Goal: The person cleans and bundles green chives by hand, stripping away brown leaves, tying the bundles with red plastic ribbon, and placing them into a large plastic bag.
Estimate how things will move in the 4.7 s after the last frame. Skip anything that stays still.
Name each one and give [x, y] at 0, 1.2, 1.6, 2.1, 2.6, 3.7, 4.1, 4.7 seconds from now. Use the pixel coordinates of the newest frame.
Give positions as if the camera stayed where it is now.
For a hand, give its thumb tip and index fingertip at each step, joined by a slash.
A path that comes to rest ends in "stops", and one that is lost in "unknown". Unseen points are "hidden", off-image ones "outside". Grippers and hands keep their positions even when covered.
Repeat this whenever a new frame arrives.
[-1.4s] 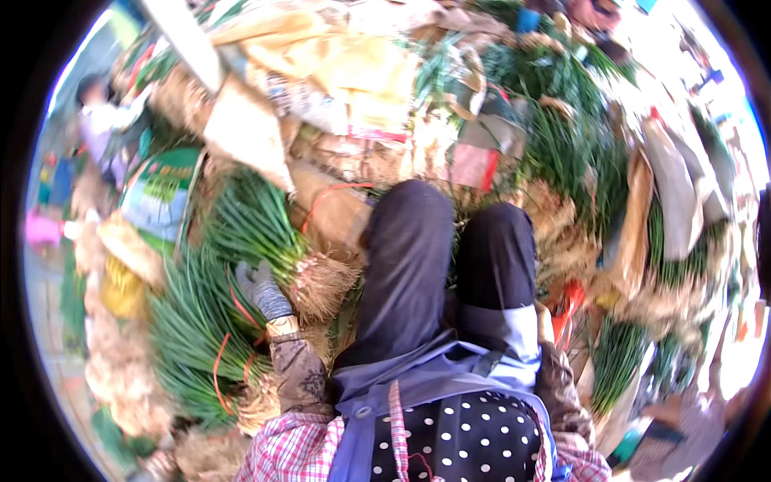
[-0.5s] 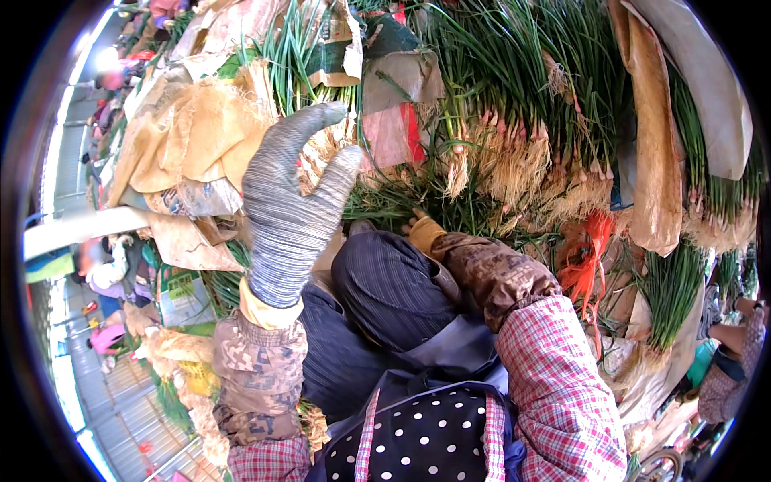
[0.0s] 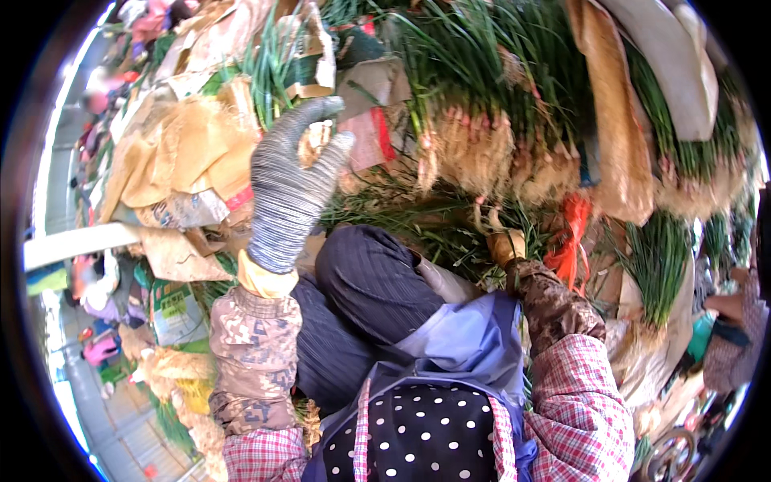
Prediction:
bunch of green chives: hidden hidden hidden [506, 145] [477, 160] [449, 174] [458, 185] [440, 183]
left hand: [344, 138]/[335, 107] [340, 141]/[331, 112] [354, 144]/[345, 120] [478, 185]/[476, 169] [476, 198]/[475, 201] [467, 201]/[466, 199] [467, 216]/[462, 216] [449, 211]/[447, 214]
right hand: [487, 237]/[488, 228] [533, 269]/[536, 268] [531, 99]/[535, 88] [503, 205]/[504, 198] [484, 171]/[479, 168] [486, 232]/[491, 229] [455, 242]/[453, 240] [451, 208]/[450, 208]

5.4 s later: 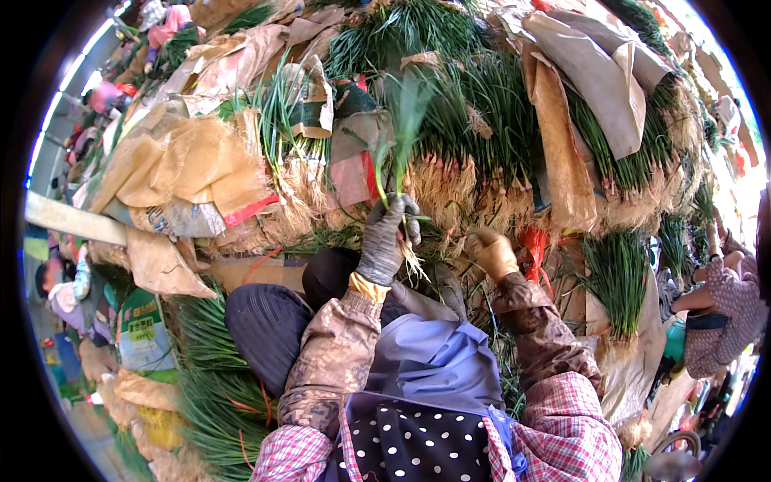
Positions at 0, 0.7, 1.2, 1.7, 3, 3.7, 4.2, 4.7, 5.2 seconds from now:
bunch of green chives: [395, 175] [381, 195] [363, 199] [389, 195] [399, 202] [387, 193] [399, 192] [391, 201] [402, 205]
left hand: [397, 200]/[408, 202] [398, 208]/[394, 191] [379, 210]/[376, 199] [411, 214]/[412, 213] [424, 221]/[422, 222] [411, 207]/[416, 206] [431, 215]/[427, 208] [421, 222]/[420, 215] [427, 224]/[425, 224]
right hand: [470, 237]/[470, 230] [468, 146]/[472, 142] [461, 187]/[466, 171] [452, 147]/[463, 144] [420, 190]/[429, 183] [460, 176]/[466, 174] [440, 185]/[440, 190] [448, 191]/[459, 194] [422, 243]/[437, 246]

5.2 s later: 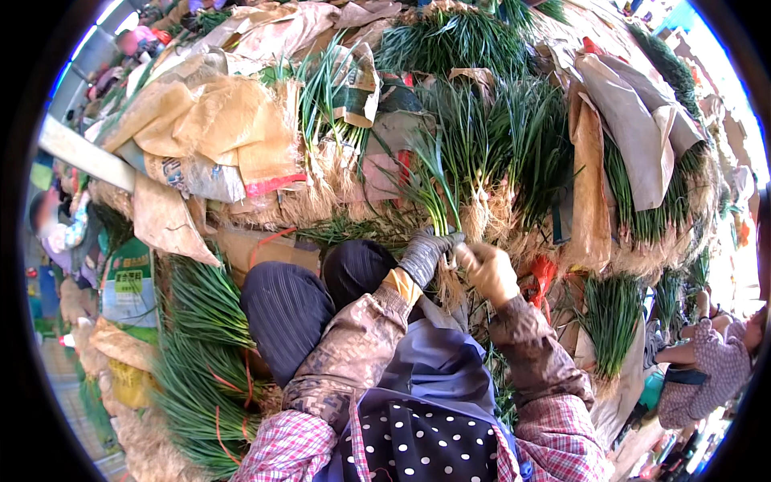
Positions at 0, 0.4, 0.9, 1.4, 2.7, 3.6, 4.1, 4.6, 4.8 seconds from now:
bunch of green chives: [440, 211] [437, 206] [425, 203] [421, 208] [426, 205] [428, 203] [430, 201] [428, 201] [408, 192]
left hand: [460, 235]/[457, 235] [452, 236]/[452, 231] [447, 232]/[442, 232] [442, 222]/[442, 226] [447, 221]/[448, 227] [448, 237]/[444, 233] [449, 231]/[445, 227] [442, 225]/[444, 224] [434, 217]/[434, 214]
right hand: [455, 253]/[466, 258] [452, 215]/[448, 217] [477, 194]/[485, 200] [505, 230]/[506, 239] [483, 199]/[493, 203] [456, 200]/[446, 205] [465, 232]/[472, 233] [454, 225]/[442, 223] [457, 253]/[461, 246]

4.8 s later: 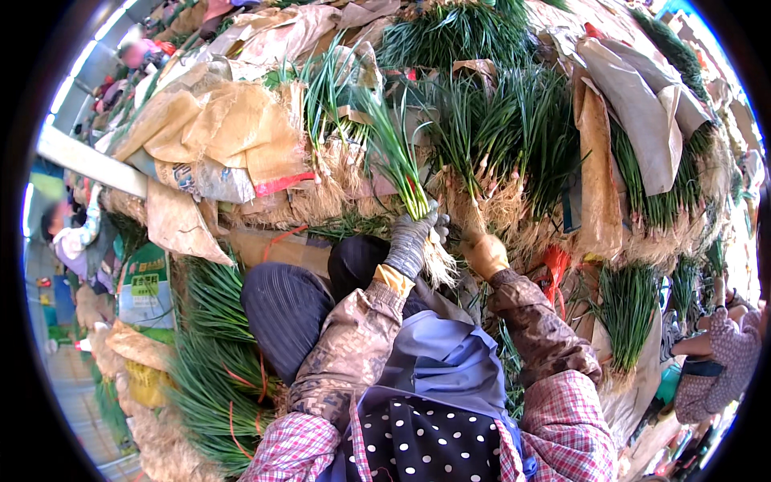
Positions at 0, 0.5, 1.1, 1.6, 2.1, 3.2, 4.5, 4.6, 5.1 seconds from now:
bunch of green chives: [410, 187] [426, 198] [419, 193] [435, 189] [454, 186] [432, 195] [438, 194] [431, 192] [430, 194]
left hand: [436, 210]/[437, 207] [450, 225]/[446, 224] [443, 223]/[439, 224] [445, 228]/[442, 231] [451, 232]/[445, 222] [448, 227]/[446, 224] [458, 232]/[451, 229] [446, 227]/[440, 225] [447, 223]/[445, 220]
right hand: [463, 246]/[467, 238] [447, 257]/[454, 249] [444, 214]/[440, 217] [452, 260]/[453, 257] [478, 145]/[483, 125] [452, 209]/[450, 210] [468, 195]/[472, 199] [460, 198]/[456, 200] [451, 207]/[446, 209]

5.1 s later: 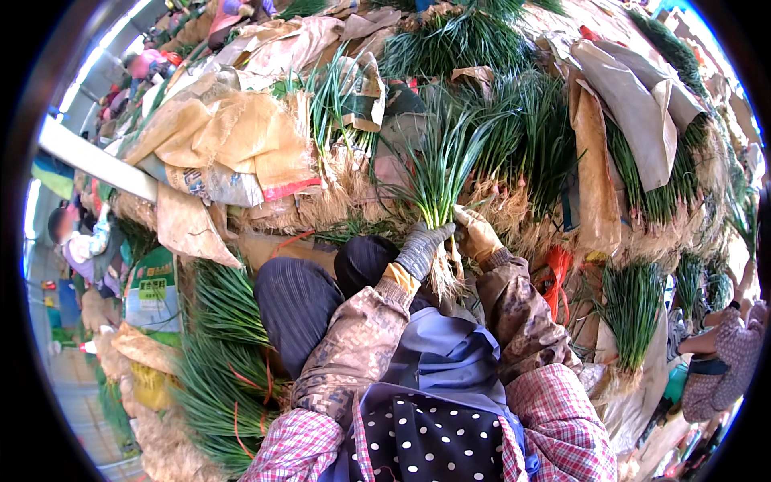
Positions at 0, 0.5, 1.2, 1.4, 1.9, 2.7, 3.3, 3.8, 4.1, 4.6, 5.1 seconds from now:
bunch of green chives: [436, 195] [414, 179] [404, 190] [428, 193] [439, 201] [434, 196] [435, 196] [431, 199] [438, 195] [455, 204] [445, 189]
left hand: [453, 223]/[451, 220] [443, 201]/[438, 193] [436, 215]/[432, 207] [454, 221]/[453, 224] [458, 231]/[455, 233] [456, 224]/[455, 220] [461, 227]/[458, 219] [457, 226]/[451, 215] [465, 227]/[459, 218] [472, 240]/[467, 237] [470, 222]/[469, 219]
right hand: [457, 208]/[452, 210] [446, 259]/[444, 254] [473, 162]/[471, 173] [459, 197]/[456, 206] [466, 219]/[463, 224] [463, 250]/[468, 240] [494, 216]/[501, 212] [489, 326]/[495, 316] [484, 216]/[493, 217] [481, 222]/[470, 219] [480, 270]/[479, 264]

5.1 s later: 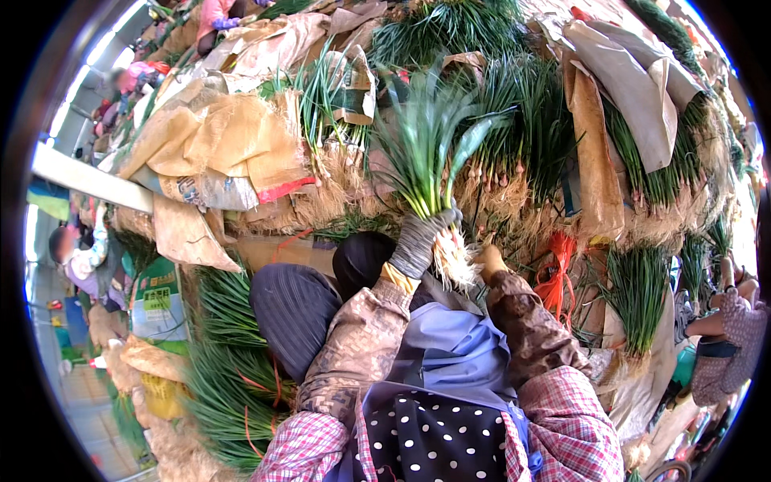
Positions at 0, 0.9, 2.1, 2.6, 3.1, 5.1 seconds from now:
bunch of green chives: [425, 183] [421, 193] [415, 192] [420, 191] [413, 195] [434, 198]
left hand: [454, 215]/[453, 211] [447, 224]/[440, 219] [438, 216]/[439, 214] [442, 222]/[445, 220] [440, 227]/[434, 225] [449, 236]/[450, 231]
right hand: [472, 260]/[471, 254] [442, 258]/[446, 251] [450, 244]/[450, 238] [451, 195]/[444, 205] [445, 256]/[448, 236] [457, 198]/[454, 204]

